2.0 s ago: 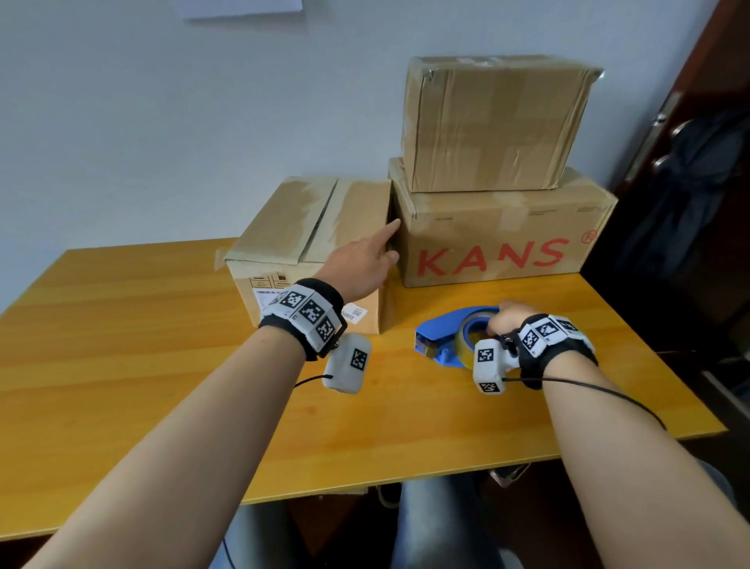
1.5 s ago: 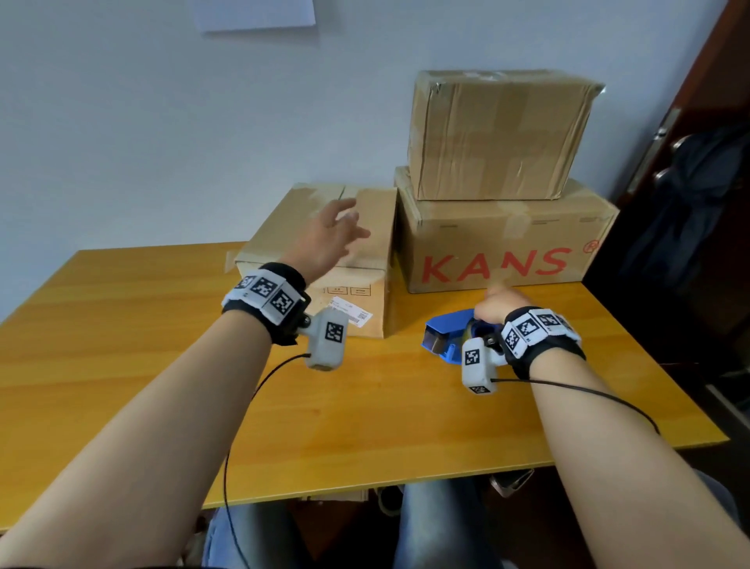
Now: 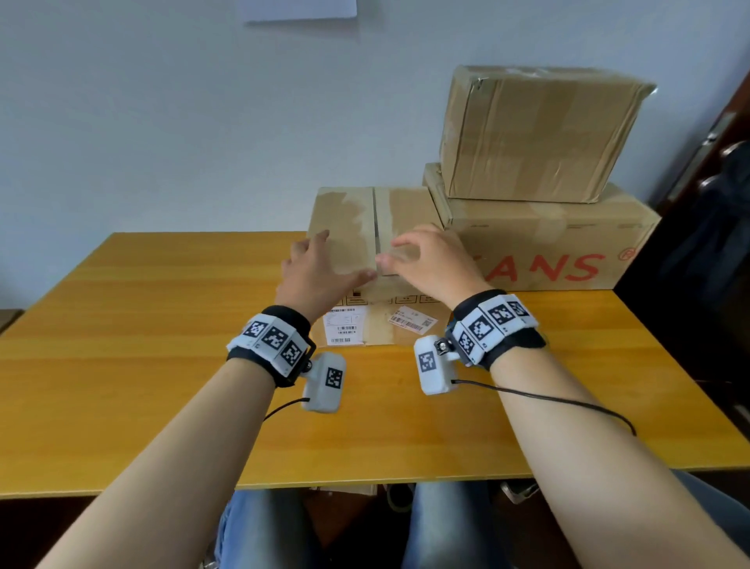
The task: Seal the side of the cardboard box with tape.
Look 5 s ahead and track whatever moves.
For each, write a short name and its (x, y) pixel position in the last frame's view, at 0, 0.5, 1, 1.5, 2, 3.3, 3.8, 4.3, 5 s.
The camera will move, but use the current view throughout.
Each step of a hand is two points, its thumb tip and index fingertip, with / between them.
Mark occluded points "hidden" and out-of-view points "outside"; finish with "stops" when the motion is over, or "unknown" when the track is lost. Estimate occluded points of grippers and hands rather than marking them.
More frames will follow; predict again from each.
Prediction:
left hand: (375, 268)/(324, 230) (352, 262)/(291, 240) (329, 259)/(286, 251) (285, 288)/(302, 282) (287, 289)/(299, 274) (282, 277)/(284, 284) (290, 275)/(290, 284) (301, 286)/(305, 295) (295, 275)/(308, 281)
right hand: (378, 256)/(390, 248) (360, 262)/(394, 250) (362, 263)/(393, 257) stops

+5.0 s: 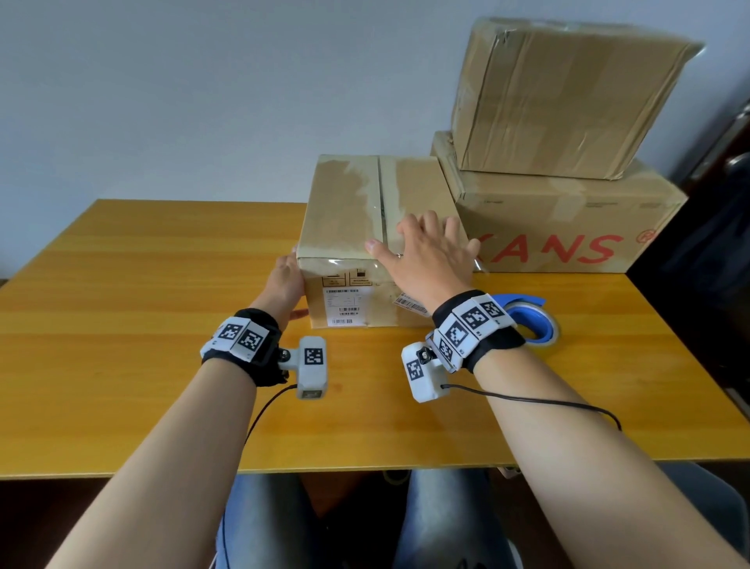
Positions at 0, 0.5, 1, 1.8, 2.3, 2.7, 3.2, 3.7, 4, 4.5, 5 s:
small PICO cardboard box: (381, 241) (382, 242) (384, 242) (383, 244) (379, 244) (380, 243) (380, 238) (383, 234) (383, 234) (382, 232) (355, 233)
left hand: (294, 251)/(308, 257) (325, 237)/(322, 251) (352, 239)/(330, 264) (337, 237)/(329, 249) (328, 233)/(318, 247) (371, 254)/(289, 206) (356, 246)/(277, 217) (334, 241)/(288, 217) (322, 241)/(293, 230) (303, 240)/(297, 238) (349, 233)/(370, 214)
right hand: (372, 239)/(404, 233) (372, 241)/(402, 238) (351, 234)/(403, 223) (443, 238)/(469, 227) (446, 240)/(452, 248) (371, 254)/(438, 205) (399, 250)/(432, 224) (435, 246)/(441, 230) (441, 244)/(445, 230) (461, 248)/(466, 233) (432, 253)/(423, 280)

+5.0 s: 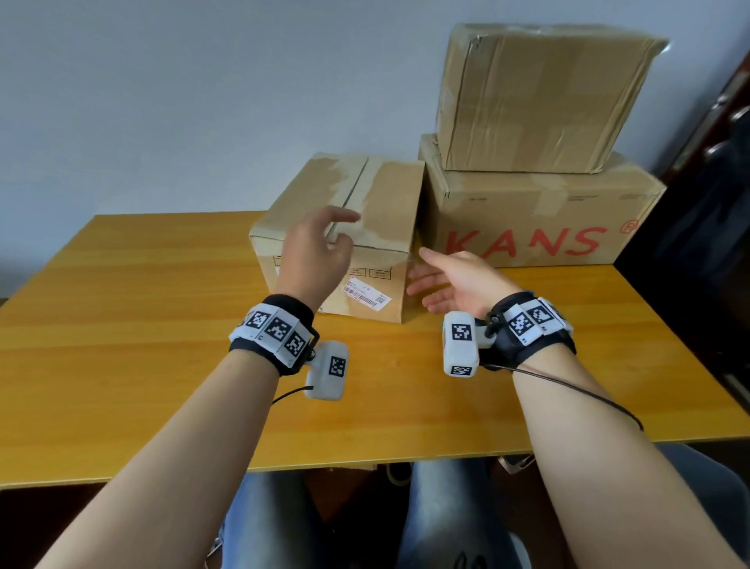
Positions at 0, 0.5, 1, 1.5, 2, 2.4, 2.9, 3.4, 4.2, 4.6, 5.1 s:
left hand: (338, 235)/(357, 216) (366, 254)/(391, 246) (362, 255)/(390, 248) (363, 256)/(390, 252) (365, 254)/(391, 249) (365, 256)/(390, 250) (402, 256)/(390, 252) (398, 262)/(378, 245) (392, 258)/(369, 250) (379, 272)/(370, 247) (372, 249)/(348, 251)
right hand: (419, 251)/(413, 278) (419, 256)/(416, 267) (415, 260)/(417, 266) (423, 236)/(418, 253) (414, 250)/(415, 246) (398, 240)/(404, 246) (402, 283)/(406, 287) (394, 250)/(397, 239) (393, 253)/(412, 259) (406, 268)/(410, 252) (372, 245)/(379, 244)

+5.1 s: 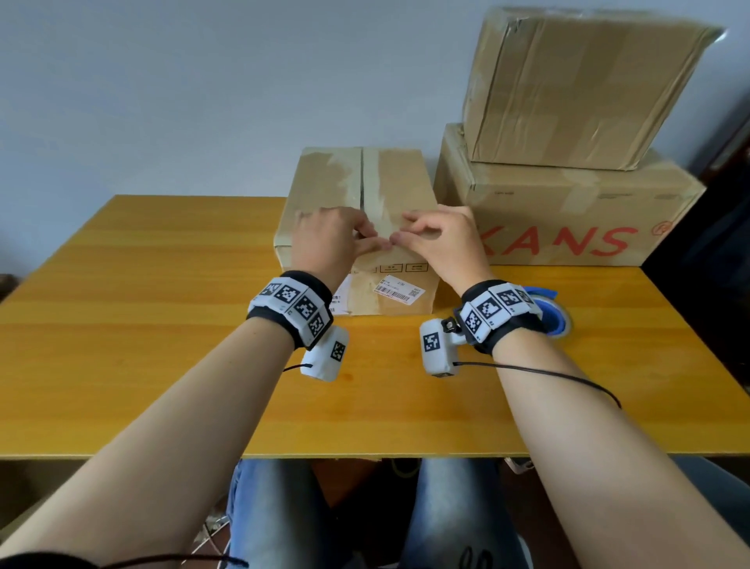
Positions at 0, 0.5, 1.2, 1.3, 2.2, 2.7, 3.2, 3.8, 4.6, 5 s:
small PICO cardboard box: (360, 230) (361, 231) (361, 230) (362, 230) (363, 226) (363, 226) (362, 223) (363, 224) (363, 256) (348, 250)
left hand: (394, 240)/(369, 241) (376, 251)/(368, 234) (364, 245)/(349, 231) (359, 247)/(345, 229) (345, 238)/(323, 219) (305, 237)/(302, 223) (278, 230)/(277, 213) (278, 230)/(283, 223) (274, 205)/(244, 189) (263, 213)/(237, 202)
right hand: (393, 236)/(400, 235) (404, 250)/(409, 226) (362, 232)/(410, 233) (362, 234)/(411, 233) (378, 242)/(417, 237) (383, 240)/(416, 238) (385, 237)/(412, 237) (410, 229)/(405, 222) (380, 245)/(404, 215) (383, 239)/(384, 219)

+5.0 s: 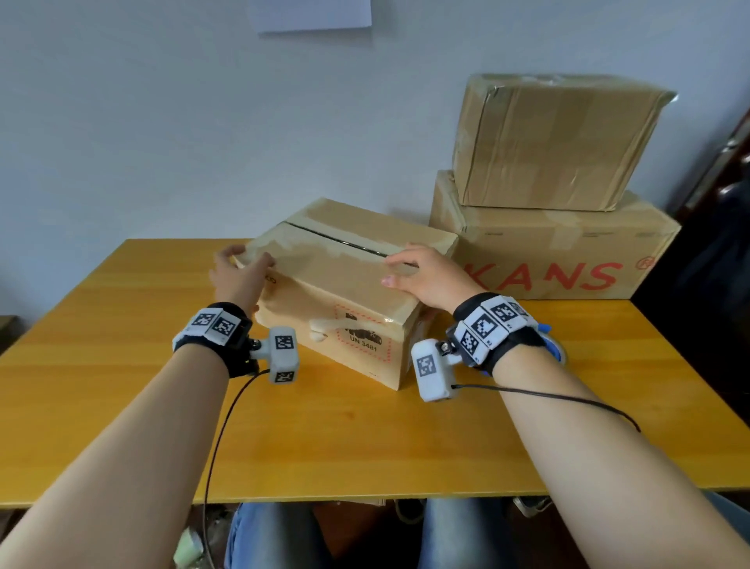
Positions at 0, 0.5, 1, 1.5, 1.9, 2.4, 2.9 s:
small PICO cardboard box: (349, 290) (334, 281) (367, 249) (371, 244) (371, 243) (372, 239) (375, 233)
blue tape dispenser with tape roll: (543, 344) (543, 344) (543, 344) (524, 337) (550, 340) (542, 331) (542, 331)
left hand: (269, 257)/(245, 247) (357, 271)/(347, 267) (405, 249)/(388, 231) (400, 241)/(392, 223) (404, 253)/(392, 226) (401, 268)/(408, 228) (403, 235)/(407, 206)
right hand: (383, 280)/(383, 261) (386, 312)/(382, 264) (493, 277)/(466, 278) (538, 351)/(525, 351) (558, 354)/(561, 345) (498, 300)/(493, 278) (460, 241)/(445, 236)

